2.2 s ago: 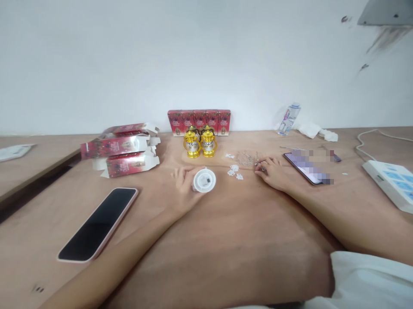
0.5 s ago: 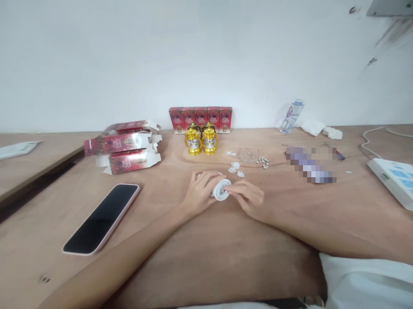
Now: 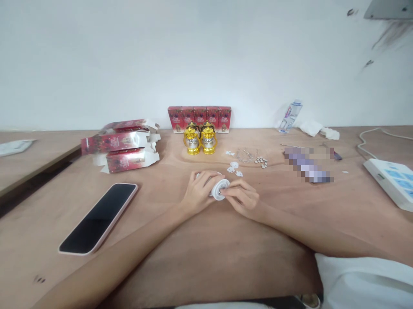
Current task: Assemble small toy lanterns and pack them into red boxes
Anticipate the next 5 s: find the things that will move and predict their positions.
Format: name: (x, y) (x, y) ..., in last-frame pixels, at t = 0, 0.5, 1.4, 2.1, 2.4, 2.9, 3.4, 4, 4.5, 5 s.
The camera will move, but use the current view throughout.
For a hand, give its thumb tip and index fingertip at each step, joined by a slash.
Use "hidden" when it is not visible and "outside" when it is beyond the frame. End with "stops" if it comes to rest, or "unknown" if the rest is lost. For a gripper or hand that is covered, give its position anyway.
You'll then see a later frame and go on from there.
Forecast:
silver button battery: hidden hidden (258, 166) (236, 180) (218, 190) hidden hidden hidden hidden hidden
silver button battery: hidden hidden hidden hidden hidden hidden hidden (255, 162) (225, 187) (216, 187)
right hand: (228, 193)/(219, 194) (265, 167)/(262, 166) (260, 166)/(262, 168) unknown

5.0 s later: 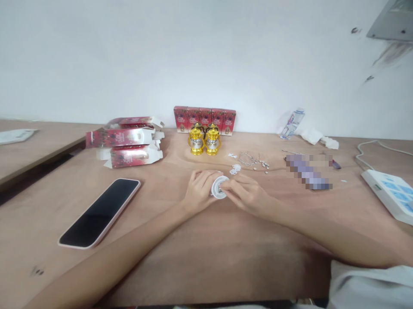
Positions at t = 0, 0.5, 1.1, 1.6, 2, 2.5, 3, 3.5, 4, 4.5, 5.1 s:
white battery cover: hidden hidden (240, 178) (240, 173) (228, 175) (224, 182) (222, 183) (225, 188) (220, 186) (219, 186) hidden
right hand: (228, 189)/(222, 192) (224, 177)/(231, 171) (243, 180)/(237, 179) (241, 171)/(241, 171) (231, 182)/(230, 176) (228, 186)/(221, 180) (227, 185)/(221, 188) (225, 184)/(226, 186) (222, 183)/(219, 185) (222, 184)/(218, 186) (223, 191)/(217, 183)

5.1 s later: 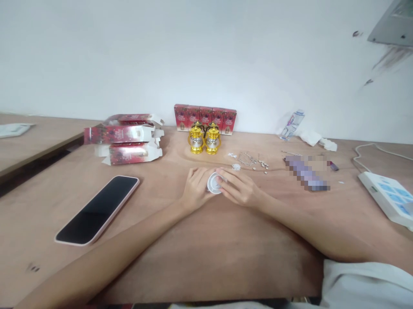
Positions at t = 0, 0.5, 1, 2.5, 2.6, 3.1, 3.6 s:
left hand: (221, 186)/(218, 173) (223, 189)/(220, 176) (223, 190)/(221, 177) (223, 189)/(221, 176) (224, 189)/(221, 176) (224, 190)/(222, 177) (223, 191)/(222, 181)
right hand: (222, 190)/(216, 182) (222, 188)/(221, 188) (223, 191)/(219, 189) (222, 183)/(222, 186) (223, 183)/(222, 187) (218, 184)/(224, 178) (216, 186)/(223, 180)

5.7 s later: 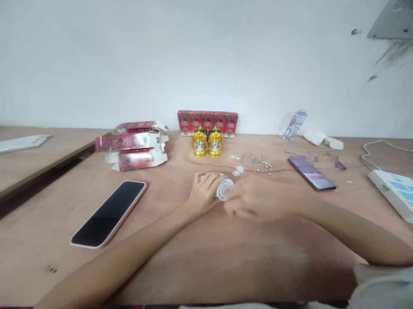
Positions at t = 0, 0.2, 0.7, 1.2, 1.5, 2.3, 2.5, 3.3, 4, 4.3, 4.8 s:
white toy lantern: (224, 189) (225, 189) (225, 189) (221, 186) (220, 185) (221, 188) (220, 189) (222, 188) (207, 168) stops
small white plastic tab: (234, 157) (234, 157) (234, 156) (233, 155) (227, 178) hidden hidden hidden hidden hidden hidden
left hand: (227, 191)/(227, 179) (227, 192)/(227, 178) (228, 192)/(227, 179) (226, 188)/(223, 176) (226, 188)/(222, 176) (228, 192)/(224, 177) (228, 192)/(224, 178) (227, 193)/(224, 176) (198, 163)/(195, 166) (199, 165)/(195, 166) (200, 166)/(196, 166)

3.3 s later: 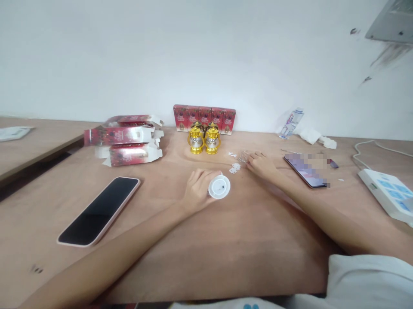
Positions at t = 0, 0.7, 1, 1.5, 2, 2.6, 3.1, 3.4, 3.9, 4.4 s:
white toy lantern: (218, 186) (203, 166) (204, 165) (205, 166) (205, 166) (206, 166) (206, 166) (206, 166) (209, 166) (211, 166)
thin metal hanging ring: hidden (257, 154) (255, 155) (257, 158) (255, 157) (253, 158) (265, 154) (265, 156) (235, 162) (232, 163)
left hand: (223, 191)/(221, 174) (194, 160)/(191, 163) (195, 162)/(191, 163) (196, 163)/(192, 163) (197, 163)/(192, 164) (197, 163)/(192, 163) (197, 163)/(193, 163) (197, 163)/(193, 163) (200, 164)/(195, 164) (203, 165)/(196, 165)
right hand: (249, 163)/(249, 164) (257, 144)/(258, 145) (258, 146)/(255, 149) (260, 149)/(258, 153) (258, 150)/(255, 154) (257, 150)/(254, 155) (268, 145)/(266, 149) (271, 145)/(270, 149) (240, 155)/(236, 157) (235, 160)/(233, 161)

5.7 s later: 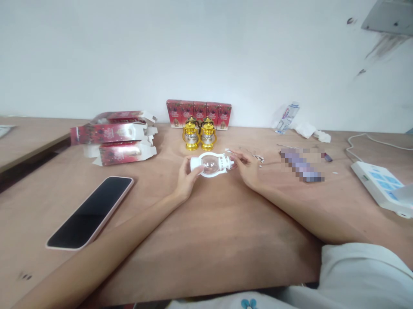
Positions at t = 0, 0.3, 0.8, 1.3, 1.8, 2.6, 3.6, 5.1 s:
white toy lantern: (211, 164) (211, 165) (215, 163) (219, 163) (243, 172) (262, 183) stops
red lantern box: (109, 132) (109, 132) (109, 132) (109, 132) (101, 133) (206, 106) hidden (220, 90)
left hand: (204, 166)/(198, 161) (204, 166)/(198, 161) (211, 171)/(202, 163) (217, 179)/(211, 165) (159, 141)/(159, 126) (188, 130)/(201, 116) (218, 143)/(210, 116) (218, 121)/(195, 87)
right hand: (232, 156)/(229, 151) (230, 158)/(227, 153) (235, 149)/(237, 150) (220, 175)/(222, 150) (244, 175)/(240, 159) (246, 126)/(230, 124) (238, 127)/(232, 105) (207, 142)/(210, 127)

